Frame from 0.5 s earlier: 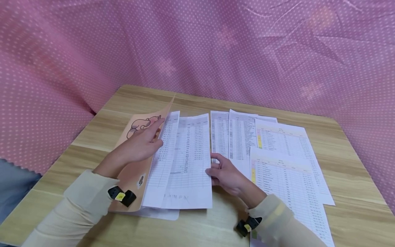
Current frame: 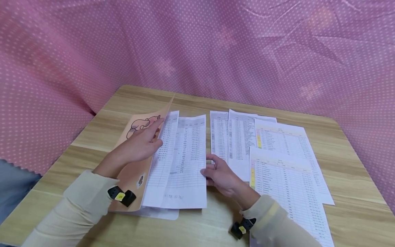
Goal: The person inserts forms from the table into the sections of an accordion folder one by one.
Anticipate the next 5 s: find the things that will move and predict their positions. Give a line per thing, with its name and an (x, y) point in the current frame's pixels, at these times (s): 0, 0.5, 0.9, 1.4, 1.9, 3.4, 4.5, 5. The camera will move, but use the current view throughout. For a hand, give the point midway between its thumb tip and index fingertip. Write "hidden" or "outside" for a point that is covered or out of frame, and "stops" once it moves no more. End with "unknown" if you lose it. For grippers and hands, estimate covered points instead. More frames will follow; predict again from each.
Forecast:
gray table form with handwriting: (184, 161) (182, 161) (180, 161) (178, 161) (178, 161) (175, 158) stops
right hand: (198, 164) (191, 163) (185, 162) (180, 161) (180, 160) (172, 161) (174, 161) (170, 162)

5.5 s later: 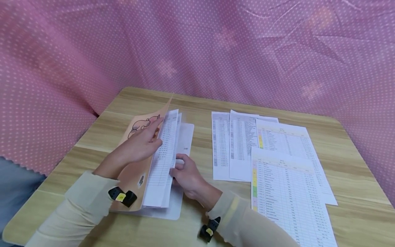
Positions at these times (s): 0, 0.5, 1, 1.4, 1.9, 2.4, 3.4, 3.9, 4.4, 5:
right hand: (168, 162) (169, 161) (177, 166) (171, 171) (172, 171) (206, 169) (275, 178) (296, 187) (311, 199) (320, 205)

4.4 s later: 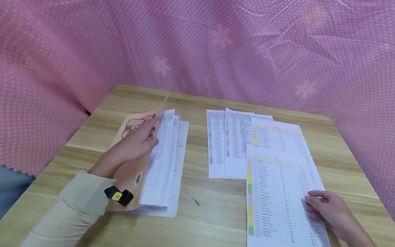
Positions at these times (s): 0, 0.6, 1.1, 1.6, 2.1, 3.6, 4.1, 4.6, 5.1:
form with multicolored margin: (283, 195) (283, 195) (284, 195) (284, 195) (286, 195) hidden hidden hidden (245, 189)
right hand: (304, 195) (312, 202) stops

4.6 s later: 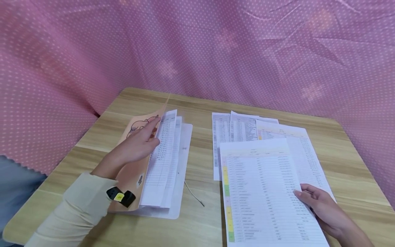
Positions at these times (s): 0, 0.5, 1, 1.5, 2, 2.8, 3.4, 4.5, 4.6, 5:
form with multicolored margin: hidden (250, 191) (235, 190) (224, 189) (219, 184) (205, 176) (197, 167) (194, 162) (193, 161) (191, 160)

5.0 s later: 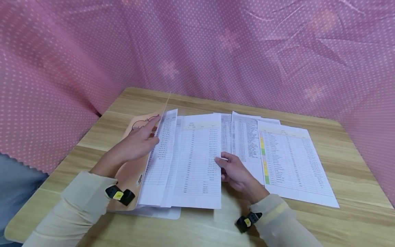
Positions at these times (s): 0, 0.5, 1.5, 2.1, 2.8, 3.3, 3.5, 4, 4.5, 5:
peach cartoon accordion folder: (146, 165) (156, 160) (156, 165) (157, 166) (156, 166) (156, 166) (156, 166) (154, 168) stops
form with multicolored margin: (192, 161) (201, 152) (200, 158) (199, 157) (198, 157) (195, 157) (194, 157) (189, 157) (189, 153) (189, 153)
left hand: (157, 124) (165, 119) (166, 123) stops
right hand: (211, 157) (214, 152) (201, 155) (200, 153) (195, 155) (189, 155) (186, 156) (180, 156) stops

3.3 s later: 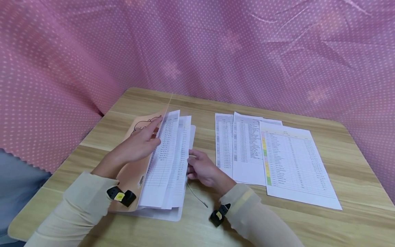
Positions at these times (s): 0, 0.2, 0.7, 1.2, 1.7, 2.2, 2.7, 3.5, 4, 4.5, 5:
form with multicolored margin: (183, 161) (182, 160) (177, 160) (177, 157) (177, 156) (180, 153) stops
right hand: (181, 156) (179, 156) (173, 156) (170, 155) (172, 155) (177, 155) (196, 153) (237, 153) (256, 157) (274, 160) (289, 163)

